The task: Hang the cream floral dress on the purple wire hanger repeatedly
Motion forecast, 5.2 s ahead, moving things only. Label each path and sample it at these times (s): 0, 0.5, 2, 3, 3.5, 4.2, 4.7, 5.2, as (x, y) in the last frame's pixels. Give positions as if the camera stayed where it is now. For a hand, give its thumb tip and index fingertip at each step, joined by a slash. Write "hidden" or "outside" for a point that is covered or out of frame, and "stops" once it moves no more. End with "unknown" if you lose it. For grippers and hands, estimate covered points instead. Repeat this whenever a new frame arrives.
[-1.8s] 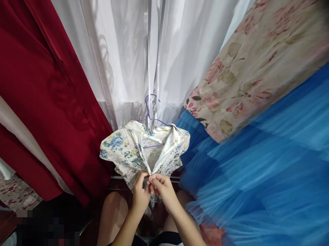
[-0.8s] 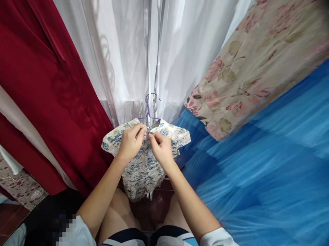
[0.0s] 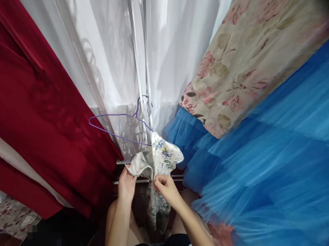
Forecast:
cream dress with blue flowers: (158, 167) (177, 210) (156, 163) (106, 225) (152, 174) (146, 170) (161, 160) (160, 152)
purple wire hanger: (131, 125) (131, 125) (141, 124) (120, 166) (159, 119) (154, 126) stops
left hand: (129, 166)/(130, 166) (175, 191)/(177, 181) (123, 128)/(121, 118) (162, 146)/(160, 137) (111, 156)/(125, 147) (135, 183)/(126, 171) (153, 191)/(152, 183) (165, 198)/(167, 197)
right hand: (154, 182)/(156, 188) (173, 190)/(180, 195) (172, 136)/(167, 131) (157, 183)/(160, 149) (189, 145)/(190, 123) (155, 179)/(157, 186) (160, 186)/(159, 197) (172, 137)/(168, 144)

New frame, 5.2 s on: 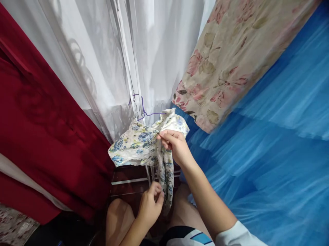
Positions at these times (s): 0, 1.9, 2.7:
cream dress with blue flowers: (153, 149) (160, 150) (160, 200)
left hand: (161, 192)/(163, 191) (123, 150)/(123, 154) (156, 172)/(162, 170)
right hand: (162, 134)/(159, 140) (156, 156)/(155, 163) (156, 184)/(156, 185)

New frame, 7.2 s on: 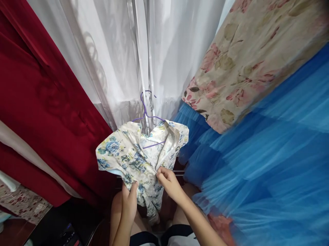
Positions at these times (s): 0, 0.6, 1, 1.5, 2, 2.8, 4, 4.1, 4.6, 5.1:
cream dress with blue flowers: (143, 163) (148, 156) (149, 160) (142, 151) (164, 172) (170, 169) (154, 154) (155, 154) (114, 200) (148, 163)
purple wire hanger: (147, 122) (147, 122) (147, 122) (147, 122) (147, 122) (147, 122) (143, 112) (133, 110) (130, 150) (159, 114)
left hand: (135, 183)/(129, 176) (153, 178)/(154, 181) (140, 144)/(136, 130) (92, 127)/(95, 126) (145, 155)/(147, 156) (146, 166)/(146, 169) (123, 123)/(127, 122) (121, 120)/(123, 119) (156, 146)/(159, 133) (111, 146)/(124, 139)
right hand: (157, 173)/(160, 181) (151, 131)/(151, 138) (148, 134)/(149, 139) (144, 148)/(147, 153) (167, 172)/(168, 168) (175, 124)/(174, 125) (184, 126)/(185, 136) (175, 130)/(164, 137) (164, 165)/(162, 137) (186, 139)/(185, 115)

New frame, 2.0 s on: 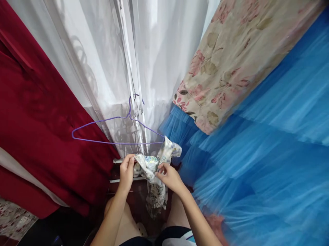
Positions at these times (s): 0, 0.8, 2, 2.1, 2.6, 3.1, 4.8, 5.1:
cream dress with blue flowers: (155, 174) (159, 171) (144, 157) (143, 157) (100, 207) (137, 167) (142, 165) (154, 156)
purple wire hanger: (126, 128) (126, 128) (130, 117) (120, 114) (115, 153) (144, 118) (142, 121) (142, 121)
left hand: (136, 159)/(138, 159) (136, 170)/(136, 173) (113, 126)/(117, 125) (110, 123)/(112, 122) (145, 149)/(148, 135) (100, 151)/(113, 143) (128, 188)/(120, 180) (149, 179)/(149, 175)
right hand: (158, 174)/(159, 170) (163, 126)/(163, 127) (171, 129)/(172, 138) (158, 133)/(149, 140) (153, 167)/(150, 140) (174, 141)/(172, 118) (146, 170)/(150, 181) (147, 179)/(150, 189)

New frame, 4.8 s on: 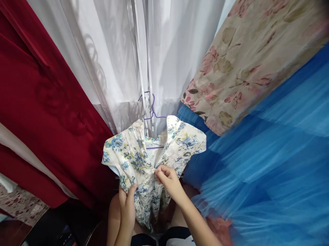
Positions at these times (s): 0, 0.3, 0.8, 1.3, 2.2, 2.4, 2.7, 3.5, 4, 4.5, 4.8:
cream dress with blue flowers: (150, 164) (162, 155) (161, 161) (151, 156) (151, 153) (153, 155) (151, 154) (153, 154) (152, 156) (156, 155) (152, 149)
left hand: (136, 186)/(128, 178) (156, 178)/(156, 174) (156, 185)/(157, 188) (160, 188)/(161, 191) (166, 185)/(167, 189) (168, 186)/(168, 190) (171, 191)/(172, 193) (159, 187)/(159, 191) (161, 183)/(161, 184) (152, 124)/(153, 127) (101, 129)/(104, 131)
right hand: (154, 169)/(158, 180) (155, 178)/(159, 188) (160, 137)/(163, 146) (161, 162)/(161, 159) (159, 159)/(163, 158) (165, 156)/(166, 160) (165, 156)/(167, 163) (163, 160)/(163, 165) (158, 131)/(159, 137) (159, 138)/(162, 143) (150, 162)/(154, 168)

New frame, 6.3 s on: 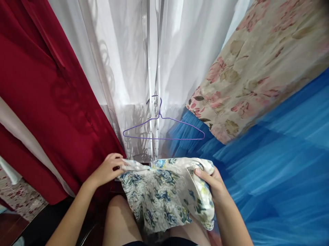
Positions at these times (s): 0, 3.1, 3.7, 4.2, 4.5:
cream dress with blue flowers: (167, 191) hidden (140, 171) (140, 169) (150, 161)
purple wire hanger: (162, 127) hidden (150, 125) stops
right hand: (194, 170)/(190, 166) (184, 242)/(175, 227) (154, 190)/(154, 190) (151, 180)/(155, 190) (146, 186)/(151, 194)

